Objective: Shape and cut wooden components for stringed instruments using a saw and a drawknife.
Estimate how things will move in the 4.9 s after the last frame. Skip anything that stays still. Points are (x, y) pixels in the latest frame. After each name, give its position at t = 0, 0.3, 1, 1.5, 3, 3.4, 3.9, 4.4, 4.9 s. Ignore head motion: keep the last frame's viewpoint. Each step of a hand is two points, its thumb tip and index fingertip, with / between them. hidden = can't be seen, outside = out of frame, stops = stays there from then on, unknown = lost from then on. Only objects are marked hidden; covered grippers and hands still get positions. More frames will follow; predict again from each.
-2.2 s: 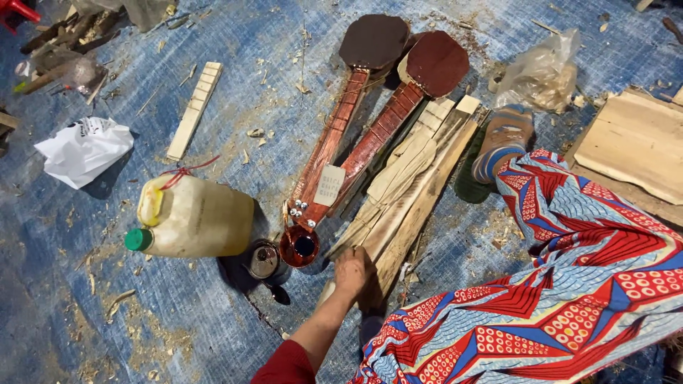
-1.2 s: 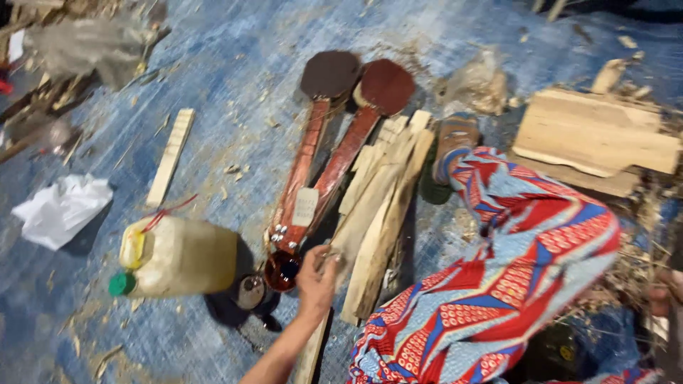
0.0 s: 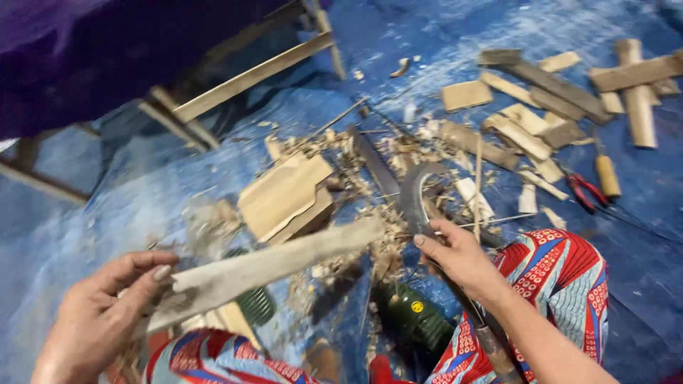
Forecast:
pale tapered wooden slat: (261, 267) (270, 243) (246, 240) (248, 240) (249, 244) (245, 243) (253, 242) (249, 234) (248, 246)
curved hook-bladed knife: (440, 256) (450, 261) (381, 273) (314, 275) (340, 272) (332, 276) (326, 270) (304, 287) (336, 260)
left hand: (160, 273)/(176, 265) (209, 225)/(219, 223) (183, 218)/(197, 220) (180, 251)/(201, 245) (172, 244)/(196, 235) (175, 244)/(198, 234) (184, 233)/(184, 224) (177, 229)/(173, 216) (180, 225)/(181, 213)
right hand: (417, 241)/(417, 233) (430, 265)/(429, 249) (393, 283)/(398, 295) (311, 297)/(324, 292) (332, 289)/(344, 281) (324, 296)/(330, 291) (320, 294)/(328, 290) (310, 319)/(318, 309) (335, 285)/(348, 278)

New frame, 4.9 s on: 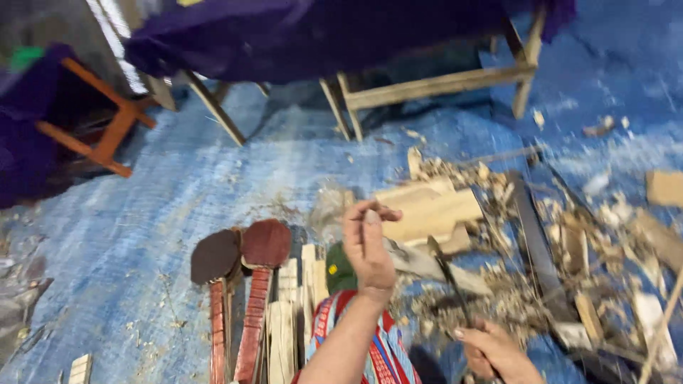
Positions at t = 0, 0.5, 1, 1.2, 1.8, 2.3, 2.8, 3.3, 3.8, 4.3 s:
pale tapered wooden slat: (427, 267) (417, 272) (416, 281) (412, 280) (413, 268) (418, 267) (418, 270) (419, 272) stops
curved hook-bladed knife: (461, 304) (470, 291) (466, 303) (465, 308) (446, 328) (455, 331) (465, 340) (457, 333) (464, 337) (452, 336)
left hand: (371, 216)/(375, 204) (399, 236)/(397, 209) (389, 235)/(401, 244) (382, 236)/(394, 246) (360, 236)/(374, 240) (345, 228)/(364, 234) (347, 229)/(365, 237) stops
right hand: (451, 330)/(468, 330) (468, 316)/(469, 315) unknown

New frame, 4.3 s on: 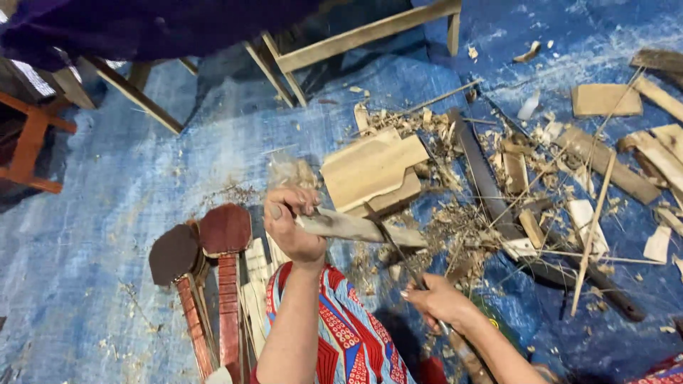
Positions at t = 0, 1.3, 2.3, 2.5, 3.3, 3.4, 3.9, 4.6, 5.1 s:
pale tapered wooden slat: (357, 228) (367, 240) (370, 224) (368, 226) (369, 219) (371, 221) (362, 220) (353, 230) (351, 232)
curved hook-bladed knife: (414, 277) (427, 277) (436, 264) (434, 266) (428, 264) (427, 265) (414, 272) (408, 274) (414, 279)
left hand: (276, 202)/(299, 206) (286, 206)/(308, 204) (339, 195)/(293, 157) (329, 208)/(293, 160) (337, 219)/(327, 177) (339, 222)/(340, 193) (293, 215)/(309, 214) (291, 222)/(308, 229) (288, 227)/(306, 233)
right hand: (407, 291)/(414, 295) (419, 289)/(430, 298) (425, 282)/(434, 283) (424, 283)/(433, 284) (418, 284)/(428, 286) (418, 286)/(427, 287) (407, 295)/(405, 289) (402, 301)/(407, 300) (408, 303)/(412, 304)

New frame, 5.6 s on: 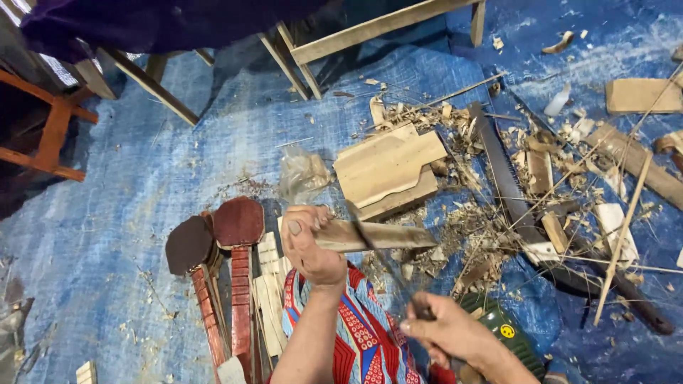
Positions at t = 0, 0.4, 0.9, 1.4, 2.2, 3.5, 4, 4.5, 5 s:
pale tapered wooden slat: (365, 236) (367, 237) (365, 237) (370, 238) (418, 257) (437, 266) (435, 269) stops
curved hook-bladed knife: (403, 288) (403, 288) (408, 285) (425, 267) (503, 241) (476, 261) (474, 262) (472, 263) (467, 261)
left hand: (293, 224)/(313, 232) (292, 224)/(313, 232) (287, 225)/(306, 231) (326, 210)/(310, 191) (451, 274)/(455, 235) (463, 275)/(473, 259) (461, 280)/(471, 259) (456, 278)/(468, 256) (454, 280)/(460, 277)
right hand: (407, 319)/(412, 320) (405, 319)/(412, 321) (405, 316)/(418, 316) (423, 294)/(438, 304) (532, 338)/(488, 268) (479, 332)/(472, 258) (476, 339)/(464, 266) (475, 339)/(464, 266) (469, 349)/(467, 267)

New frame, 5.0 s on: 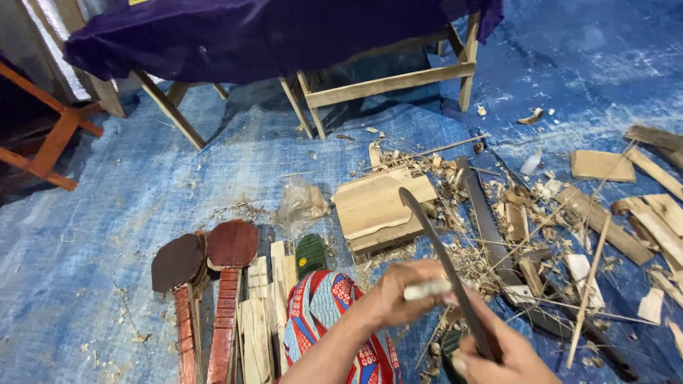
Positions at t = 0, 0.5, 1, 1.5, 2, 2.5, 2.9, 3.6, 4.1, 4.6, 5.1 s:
pale tapered wooden slat: (427, 290) (429, 294) (424, 285) (432, 279) (427, 287) (431, 279) (431, 274) (425, 281) stops
left hand: (446, 300)/(451, 296) (446, 299)/(451, 296) (447, 294)/(453, 277) (437, 308)/(419, 256) (445, 286)/(434, 272) (440, 285)/(429, 271) (432, 280)/(424, 268) (434, 284)/(423, 272) (438, 286)/(425, 270) (437, 286)/(425, 271) (430, 282)/(421, 270)
right hand: (458, 367)/(456, 292) (456, 360)/(451, 293) (454, 346)/(454, 281) (457, 340)/(460, 282) (448, 343)/(439, 315) (461, 346)/(449, 335) (454, 350)/(445, 340) (453, 358)/(445, 348) (450, 351)/(442, 347) (448, 352)/(442, 345) (455, 362)/(447, 354)

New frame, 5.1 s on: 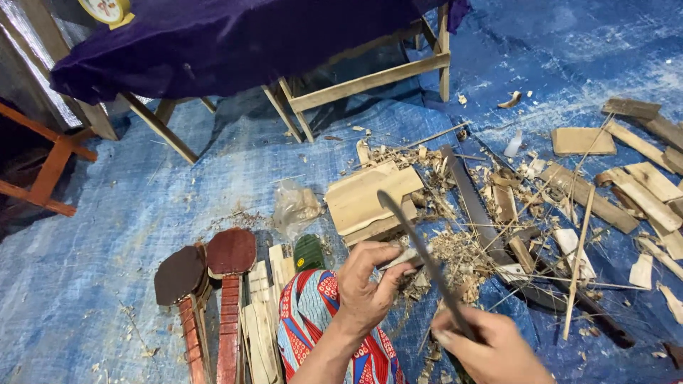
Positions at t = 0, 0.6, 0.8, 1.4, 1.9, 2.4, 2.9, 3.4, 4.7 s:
pale tapered wooden slat: (400, 260) (397, 259) (396, 261) (396, 258) (400, 258) (405, 255) (406, 265) (411, 249) (441, 241)
curved hook-bladed knife: (434, 275) (439, 276) (433, 278) (434, 275) (436, 276) (440, 274) (442, 276) (444, 270) (470, 272)
left hand: (405, 263)/(395, 252) (406, 264)/(393, 253) (410, 265)/(396, 252) (404, 265)/(394, 253) (408, 265)/(402, 246) (403, 261)/(406, 247) (407, 265)/(411, 247) (412, 257)/(412, 243) (438, 251)/(439, 236)
right hand: (442, 340)/(434, 334) (442, 345)/(437, 340) (436, 329)/(432, 327) (439, 339)/(436, 336) (440, 327)/(437, 327) (444, 329)/(443, 331) (446, 332)/(449, 334) (447, 318)/(447, 318) (472, 307)/(467, 302)

